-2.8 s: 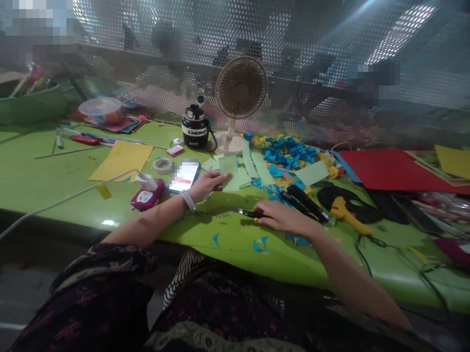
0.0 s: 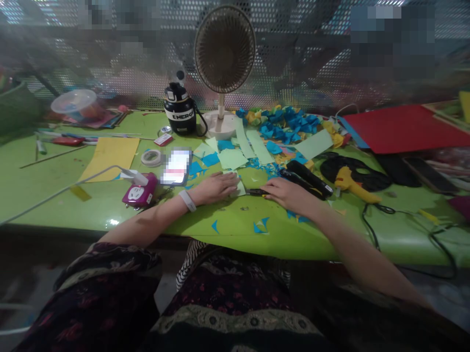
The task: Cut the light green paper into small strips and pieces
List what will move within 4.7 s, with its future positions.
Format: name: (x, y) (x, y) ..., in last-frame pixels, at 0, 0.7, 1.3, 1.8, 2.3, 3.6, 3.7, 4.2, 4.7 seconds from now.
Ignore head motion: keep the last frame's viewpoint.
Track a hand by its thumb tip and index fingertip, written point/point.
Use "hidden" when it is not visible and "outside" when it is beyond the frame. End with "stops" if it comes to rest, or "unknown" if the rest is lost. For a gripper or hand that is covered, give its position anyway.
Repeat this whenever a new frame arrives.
black and yellow utility knife: (258, 193) (258, 194) (255, 195) (265, 188) (294, 198) stops
left hand: (236, 191)/(241, 181) (232, 186)/(239, 180) (233, 186)/(238, 179) (232, 187)/(238, 177) (230, 178)/(232, 160) (244, 196)/(243, 196) stops
right hand: (265, 194)/(258, 191) (265, 197)/(258, 194) (260, 200)/(254, 198) (272, 194)/(268, 188) (239, 200)/(234, 195) (245, 185)/(245, 187) (245, 185)/(245, 186) (246, 184)/(237, 176) (247, 181)/(247, 186)

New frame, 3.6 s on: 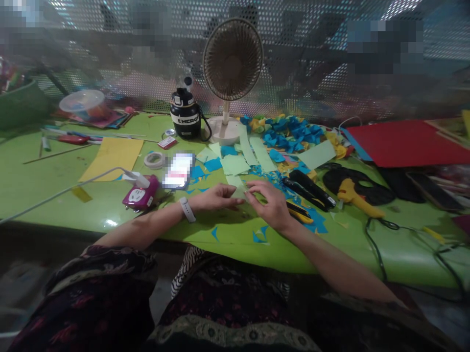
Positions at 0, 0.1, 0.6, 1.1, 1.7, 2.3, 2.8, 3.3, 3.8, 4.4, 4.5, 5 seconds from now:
black and yellow utility knife: (295, 210) (295, 210) (295, 210) (295, 210) (295, 210) (295, 210) (295, 210) (295, 210) (268, 192) (268, 179) stops
light green paper piece: (239, 194) (240, 193) (241, 193) (244, 193) (244, 185) (241, 188) (246, 186) (241, 190) (235, 176) stops
left hand: (245, 204)/(244, 204) (245, 203)/(244, 203) (245, 200)/(239, 203) (245, 202)/(242, 203) (243, 192)/(239, 196) (242, 201)/(242, 203) (237, 192)/(233, 195) (241, 193)/(236, 192) (233, 173)/(223, 183) stops
right hand: (247, 193)/(247, 195) (247, 193)/(247, 193) (248, 192)/(239, 183) (249, 189)/(249, 193) (242, 196)/(247, 199) (241, 201)/(244, 204) (251, 197)/(255, 199) (250, 202)/(251, 203) (277, 202)/(277, 200) (274, 187)/(268, 178) (275, 187)/(269, 179) (272, 189)/(265, 182)

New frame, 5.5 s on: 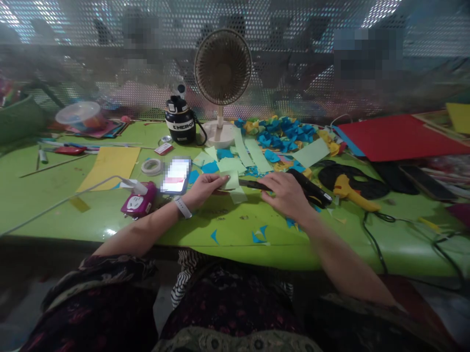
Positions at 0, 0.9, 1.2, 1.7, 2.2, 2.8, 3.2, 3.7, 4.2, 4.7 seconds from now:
black and yellow utility knife: (257, 185) (255, 186) (254, 186) (252, 188) (251, 192) (250, 209) stops
light green paper piece: (231, 181) (234, 182) (234, 182) (232, 182) (232, 181) (234, 186) (238, 197) (225, 168) (209, 174) (210, 175)
light green paper piece: (238, 197) (238, 197) (238, 197) (238, 197) (238, 197) (238, 197) (238, 197) (226, 188) (227, 188) (231, 189)
left hand: (230, 176)/(221, 187) (230, 179)/(228, 187) (231, 179)/(228, 187) (231, 177)/(227, 187) (230, 178)/(224, 188) (233, 181)/(228, 191) (240, 193)/(236, 202) (241, 198)/(234, 210) (241, 203)/(232, 213) (238, 194)/(230, 205)
right hand: (263, 189)/(256, 183) (261, 189)/(252, 183) (262, 189)/(251, 183) (260, 190)/(250, 184) (257, 192)/(247, 188) (248, 208)/(243, 201) (245, 191)/(247, 193) (230, 163)/(238, 165) (214, 170)/(220, 171) (240, 201)/(232, 189)

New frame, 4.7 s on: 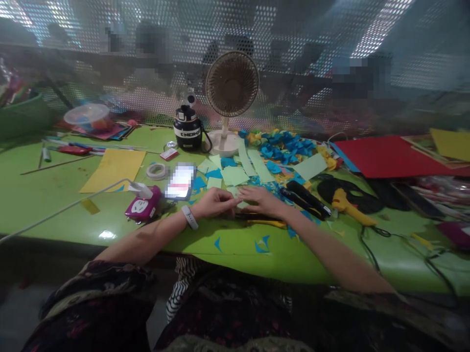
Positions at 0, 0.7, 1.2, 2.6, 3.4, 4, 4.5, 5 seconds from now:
left hand: (243, 202)/(234, 213) (236, 186)/(233, 190) (239, 193)/(238, 193) (242, 197)/(241, 202) (246, 202)/(234, 207) (244, 202)/(242, 205) (244, 206)/(241, 210) (244, 207)/(241, 211)
right hand: (241, 208)/(234, 196) (244, 200)/(236, 191) (245, 198)/(241, 199) (250, 189)/(252, 190) (247, 192)/(251, 196) (242, 200)/(245, 205) (243, 205)/(247, 209) (245, 206)/(249, 209)

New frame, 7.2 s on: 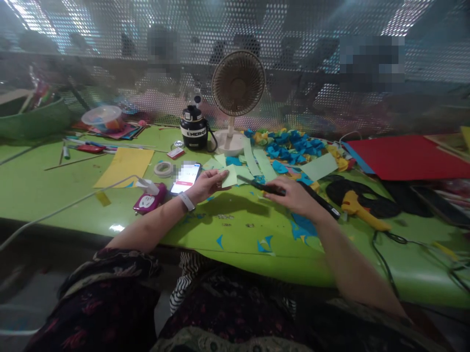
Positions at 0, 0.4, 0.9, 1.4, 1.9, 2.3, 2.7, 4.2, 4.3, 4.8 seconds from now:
black and yellow utility knife: (264, 187) (266, 181) (268, 182) (266, 185) (264, 189) (264, 189) (264, 189) (259, 210) stops
light green paper piece: (230, 177) (230, 176) (229, 176) (233, 179) (236, 182) (237, 183) (237, 182) (221, 183) (222, 182) hidden
left hand: (227, 172)/(220, 181) (225, 171)/(218, 180) (226, 171)/(218, 180) (229, 176)/(230, 174) (233, 179)/(234, 174) (234, 180)/(236, 174) (234, 179)/(236, 173) (219, 180)/(219, 171) (220, 180)/(221, 172) (222, 178)/(224, 176)
right hand: (263, 195)/(262, 190) (272, 187)/(267, 178) (274, 188)/(268, 180) (271, 190)/(266, 182) (267, 192)/(261, 185) (266, 193)/(259, 187) (266, 193)/(259, 186) (265, 190)/(263, 188) (267, 182)/(264, 179) (262, 168)/(260, 170)

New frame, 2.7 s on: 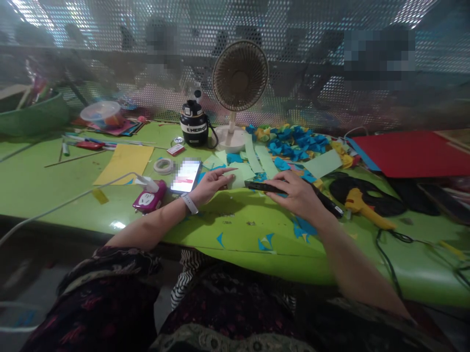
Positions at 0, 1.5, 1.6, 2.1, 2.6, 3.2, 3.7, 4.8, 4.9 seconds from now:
black and yellow utility knife: (266, 187) (260, 208) stops
light green paper piece: (238, 179) (222, 180) (222, 179) hidden hidden hidden hidden hidden hidden
long light green paper strip: (252, 155) (252, 155) (252, 155) (252, 155) (235, 186) (249, 190) (249, 195) stops
left hand: (234, 176)/(237, 170) (219, 177)/(219, 168) (221, 176)/(221, 169) (223, 175)/(225, 173) (236, 174)/(238, 183) (240, 190)/(242, 186) (245, 202)/(245, 193) (247, 197)/(237, 199) (247, 196)/(236, 199)
right hand: (268, 191)/(261, 183) (266, 187)/(264, 185) (268, 179)/(266, 176) (263, 165)/(261, 167) (248, 197)/(246, 201) (249, 193)/(254, 196) (253, 188)/(259, 189) (256, 186)/(252, 184) (255, 187)/(252, 185)

